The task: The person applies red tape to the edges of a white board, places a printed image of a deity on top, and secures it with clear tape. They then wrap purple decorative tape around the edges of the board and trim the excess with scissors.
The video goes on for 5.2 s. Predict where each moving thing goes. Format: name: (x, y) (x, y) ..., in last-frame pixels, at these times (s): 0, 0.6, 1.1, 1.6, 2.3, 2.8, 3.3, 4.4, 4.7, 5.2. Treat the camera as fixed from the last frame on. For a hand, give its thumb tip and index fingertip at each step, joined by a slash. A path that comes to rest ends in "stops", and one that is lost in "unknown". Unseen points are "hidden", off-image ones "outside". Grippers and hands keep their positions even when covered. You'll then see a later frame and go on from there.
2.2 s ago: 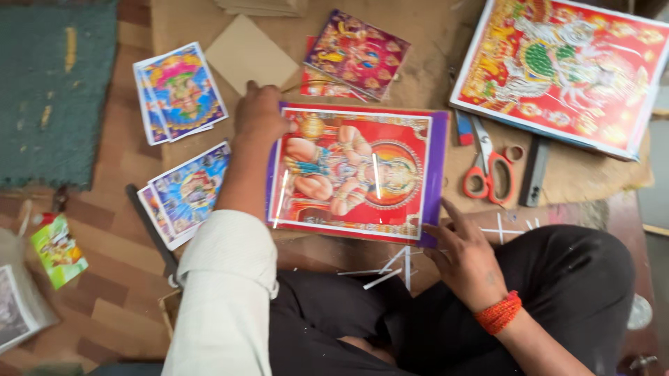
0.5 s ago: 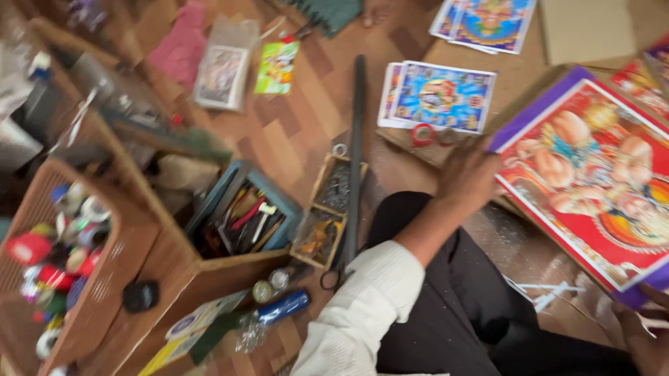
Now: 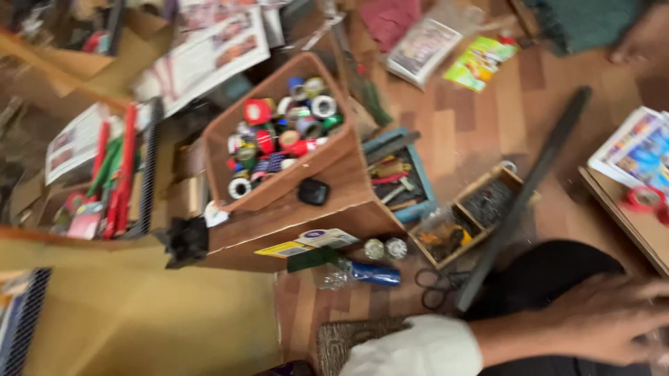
left hand: outside (258, 127)/(250, 117) (225, 156)/(230, 146) (248, 142)/(249, 131) (238, 140)/(232, 126) unknown

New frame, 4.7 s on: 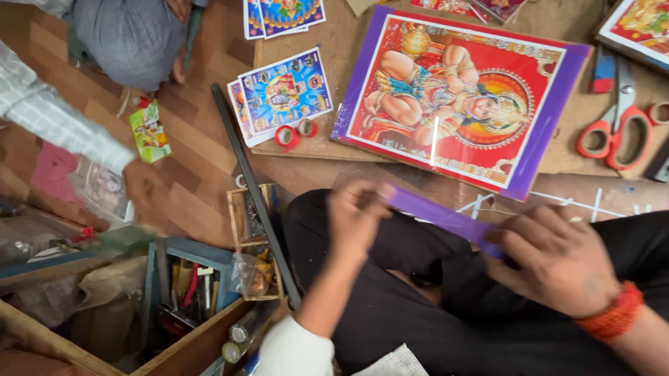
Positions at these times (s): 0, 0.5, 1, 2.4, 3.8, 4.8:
purple polka-dot tape roll: (493, 241) (555, 230) (545, 229) (533, 220) (548, 221) (551, 205)
left hand: (388, 191)/(384, 191) (327, 140)/(326, 145) (325, 134)/(325, 141) (322, 134)/(319, 141) stops
right hand: (495, 260)/(501, 242) (548, 243)/(543, 217) (543, 243)/(531, 213) (542, 236)/(515, 198) (548, 237)/(520, 201) (543, 233)/(523, 204)

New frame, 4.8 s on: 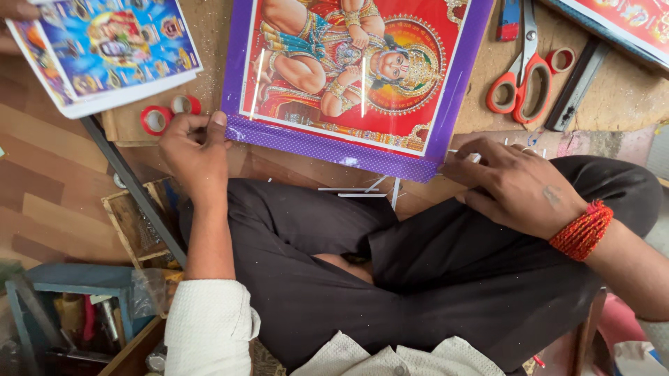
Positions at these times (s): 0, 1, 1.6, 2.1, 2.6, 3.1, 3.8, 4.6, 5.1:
left hand: (221, 111)/(216, 124) (370, 152)/(308, 97) (361, 139)/(295, 92) (229, 116)/(198, 74) (265, 110)/(245, 82) (278, 139)/(254, 106) (279, 155)/(254, 115) (265, 157)/(257, 114) (262, 161)/(258, 117)
right hand: (465, 197)/(446, 169) (441, 171)/(414, 127) (446, 172)/(411, 128) (446, 171)/(418, 131) (422, 161)/(409, 126) (435, 163)/(418, 132) (428, 166)/(416, 132) (437, 173)/(415, 130) (327, 165)/(312, 138)

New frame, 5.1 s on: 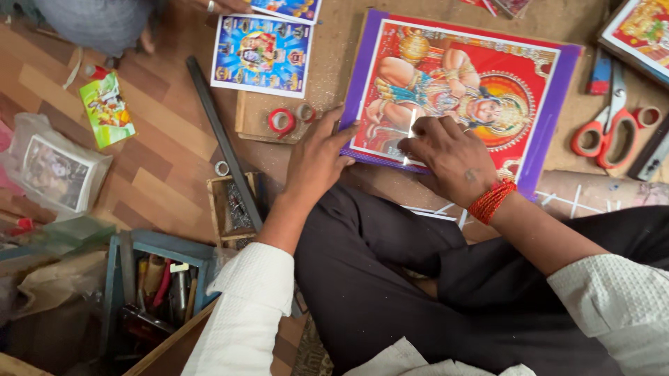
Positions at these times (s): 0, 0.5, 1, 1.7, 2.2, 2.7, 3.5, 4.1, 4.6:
Hanuman picture board with purple edges: (460, 102) (460, 102) (460, 102) (460, 102) (460, 102) (460, 102) (458, 115) (523, 67) outside
left hand: (350, 163)/(358, 124) (341, 158)/(360, 131) (337, 158)/(353, 142) (339, 154)/(356, 131) (338, 156)/(361, 131) (336, 160)/(350, 147) (338, 166)/(363, 131) (390, 209)/(383, 163) (312, 210)/(300, 175)
right hand: (411, 173)/(404, 148) (389, 173)/(381, 144) (346, 155)/(334, 100) (486, 191)/(480, 139) (491, 194)/(482, 146) (343, 155)/(330, 99) (463, 149)/(454, 146) (581, 146)/(575, 130) outside

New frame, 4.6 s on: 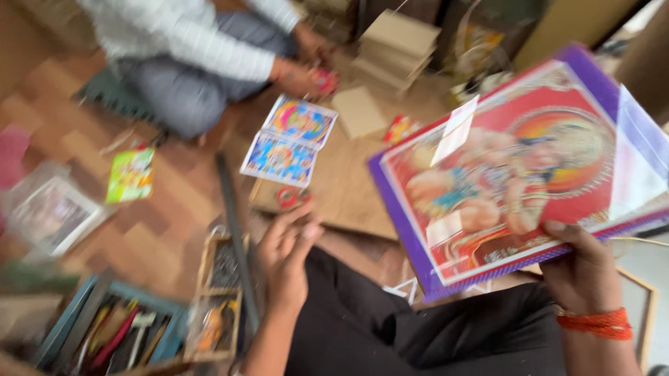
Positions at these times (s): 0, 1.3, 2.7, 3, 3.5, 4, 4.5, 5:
Hanuman picture board with purple edges: (528, 172) (363, 280) (407, 269) (422, 264) (419, 262) (454, 281) (451, 279) (436, 284)
purple polka-dot tape roll: hidden (297, 236) (320, 229) (315, 227) (282, 229) (257, 241) (251, 258) (285, 248)
left hand: (314, 228)/(310, 207) (307, 242)/(302, 217) (356, 254)/(308, 202) (358, 252)/(305, 198) (347, 255)/(296, 199) (320, 273)/(275, 214) (323, 280)/(279, 220) (346, 279)/(296, 218)
right hand: (554, 224)/(558, 194) (413, 302)/(427, 280) (349, 248)/(347, 221) (357, 245)/(341, 212) (503, 302)/(482, 260) (527, 358)/(533, 332) (549, 373)/(536, 360) (372, 265)/(370, 265)

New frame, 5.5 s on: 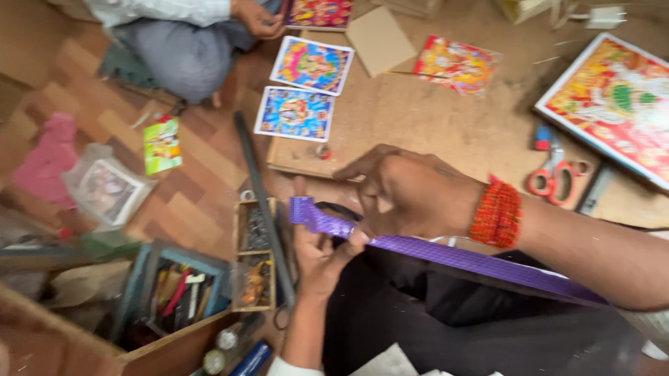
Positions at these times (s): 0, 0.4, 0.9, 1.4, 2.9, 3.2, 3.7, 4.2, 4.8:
Hanuman picture board with purple edges: (460, 263) (459, 259) (424, 234) (422, 224) (419, 226) (489, 244) (490, 198) (491, 211) (494, 204)
purple polka-dot tape roll: (302, 210) (296, 207) (291, 184) (282, 177) (283, 178) (318, 171) (586, 115) (384, 45) (391, 61)
left hand: (360, 245)/(300, 180) (352, 241)/(296, 183) (336, 214)/(295, 164) (319, 206)/(284, 164) (320, 210)/(284, 165) (371, 213)/(321, 146) (570, 228)/(604, 101) (416, 64)/(406, 26) (453, 89)/(395, 18)
right hand: (371, 239)/(381, 218) (600, 286)/(598, 277) (597, 277)/(590, 251) (586, 272)/(605, 253) (598, 280)/(596, 260) (638, 311)/outside (506, 239)/(511, 216) (514, 233)/(526, 214) (530, 232)/(555, 205)

